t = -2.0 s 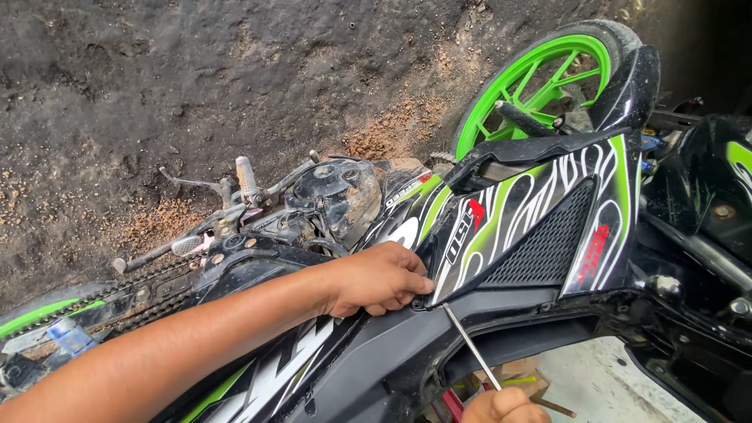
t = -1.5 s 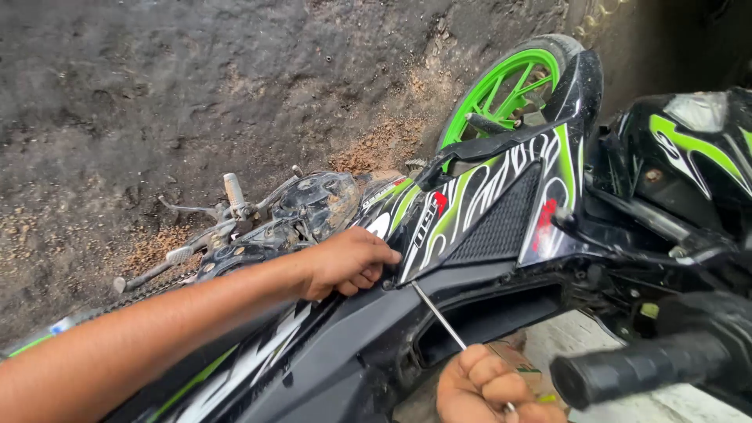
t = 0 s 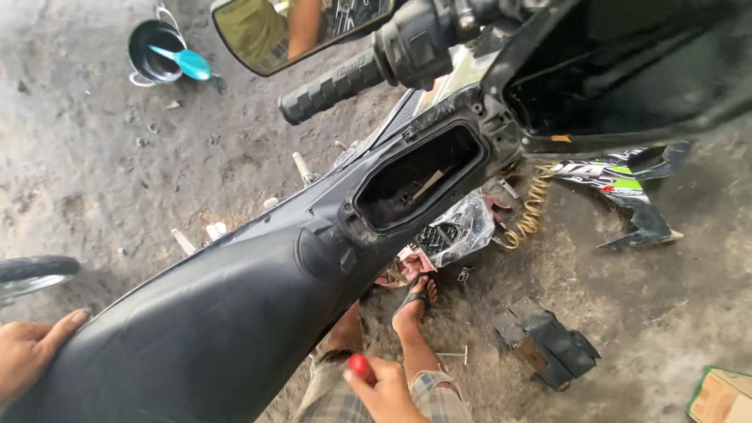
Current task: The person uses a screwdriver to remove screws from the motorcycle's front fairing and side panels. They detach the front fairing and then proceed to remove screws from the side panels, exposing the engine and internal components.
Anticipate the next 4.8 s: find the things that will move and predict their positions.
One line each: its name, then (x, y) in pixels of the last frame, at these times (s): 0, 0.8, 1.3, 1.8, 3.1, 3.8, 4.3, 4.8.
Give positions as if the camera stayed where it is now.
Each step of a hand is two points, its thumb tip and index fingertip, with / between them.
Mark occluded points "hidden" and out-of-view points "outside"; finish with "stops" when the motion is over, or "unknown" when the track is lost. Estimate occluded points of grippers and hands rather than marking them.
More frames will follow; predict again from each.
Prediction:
red-handled screwdriver: (361, 369) (346, 397) (372, 369) (400, 338) (388, 393) (366, 279) (340, 202) (343, 196)
black motorcycle seat: (176, 341) (146, 392) (65, 199) (467, 115) (460, 177) stops
left hand: (94, 310)/(84, 336) (181, 271)/(115, 270) (431, 254)/(434, 239) outside (319, 383)/(336, 380) (335, 293)/(348, 295) (275, 218)/(274, 209) (272, 234)/(278, 215)
right hand: (350, 372)/(349, 368) (341, 404)/(334, 390) (309, 391)/(298, 379) (403, 339)/(395, 325) (408, 403)/(403, 382) (360, 276)/(354, 275) (349, 193)/(344, 199) (351, 185)/(346, 195)

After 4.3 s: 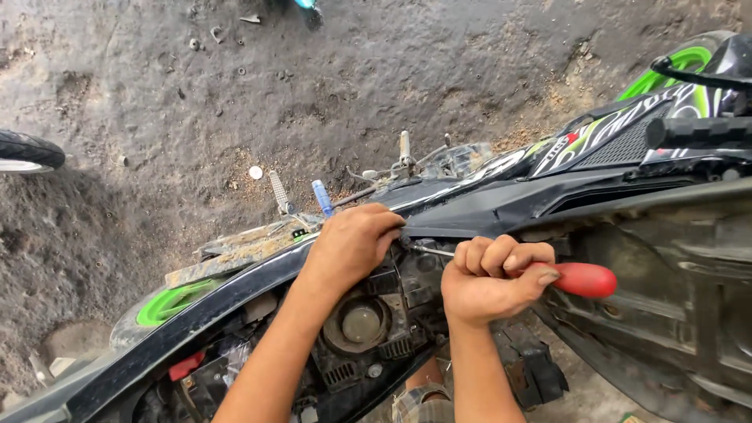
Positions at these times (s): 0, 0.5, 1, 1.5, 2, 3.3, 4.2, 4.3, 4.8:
red-handled screwdriver: (523, 269) (519, 258) (516, 276) (555, 398) (535, 388) (447, 296) (446, 282) stops
left hand: (397, 233)/(399, 221) (384, 248)/(398, 228) (384, 247)/(394, 234) (398, 281)/(409, 263) (426, 356)/(425, 335) (408, 328)/(405, 320) (413, 322)/(416, 308) (413, 320)/(414, 308) (414, 315)/(415, 301)
right hand: (561, 274)/(517, 261) (555, 258)/(512, 253) (541, 279)/(502, 265) (577, 390)/(552, 385) (557, 408)/(520, 374) (453, 314)/(456, 298) (451, 297)/(454, 289) stops

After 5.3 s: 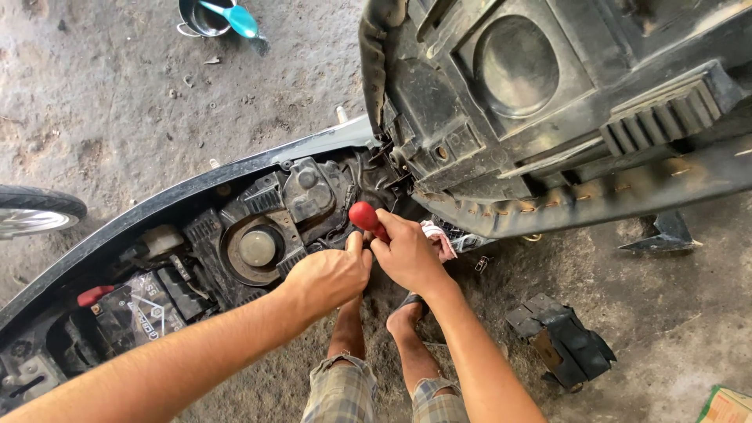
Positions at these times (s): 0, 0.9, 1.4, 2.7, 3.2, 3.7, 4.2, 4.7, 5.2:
red-handled screwdriver: (368, 221) (412, 243) (423, 301) (424, 307) (370, 322) (408, 314) (407, 333) (377, 206) (306, 45)
left hand: (346, 268)/(346, 256) (339, 274)/(337, 262) (342, 277)/(345, 257) (381, 322)/(384, 329) (385, 354)/(387, 361) (354, 300)/(368, 301) (376, 338)/(380, 332) (371, 317)/(356, 299) (305, 247)/(298, 240)
right hand: (375, 234)/(374, 222) (393, 255)/(388, 245) (432, 284)/(417, 285) (444, 293)/(422, 283) (535, 279)/(529, 265) (442, 322)/(439, 306) (444, 325)/(442, 314) (390, 189)/(373, 182) (304, 20)/(302, 30)

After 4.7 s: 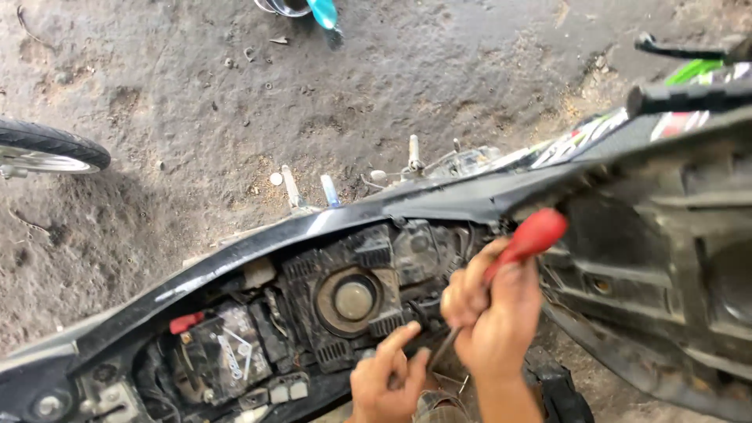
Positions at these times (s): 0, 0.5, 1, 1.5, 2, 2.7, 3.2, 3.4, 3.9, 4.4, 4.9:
red-handled screwdriver: (493, 273) (455, 90) (456, 72) (426, 72) (365, 84) (402, 92) (399, 105) (391, 98) (407, 92) (434, 89) (431, 223)
left hand: (423, 351)/(417, 331) (379, 267)/(373, 257) (378, 263)/(373, 253) (382, 265)/(376, 253) (385, 239)/(377, 225) (400, 195)/(414, 183) (412, 193)/(410, 182) (411, 189)/(409, 178) (404, 161)/(396, 153) (326, 180)/(328, 173) (197, 324)/(212, 311)
right hand: (518, 267)/(491, 246) (468, 71)/(453, 72) (456, 61)/(459, 62) (412, 69)/(425, 55) (358, 73)/(349, 76) (394, 74)/(394, 78) (391, 86)/(394, 88) (379, 82)/(377, 88) (403, 63)/(397, 72) (427, 68)/(425, 81) (433, 228)/(450, 234)

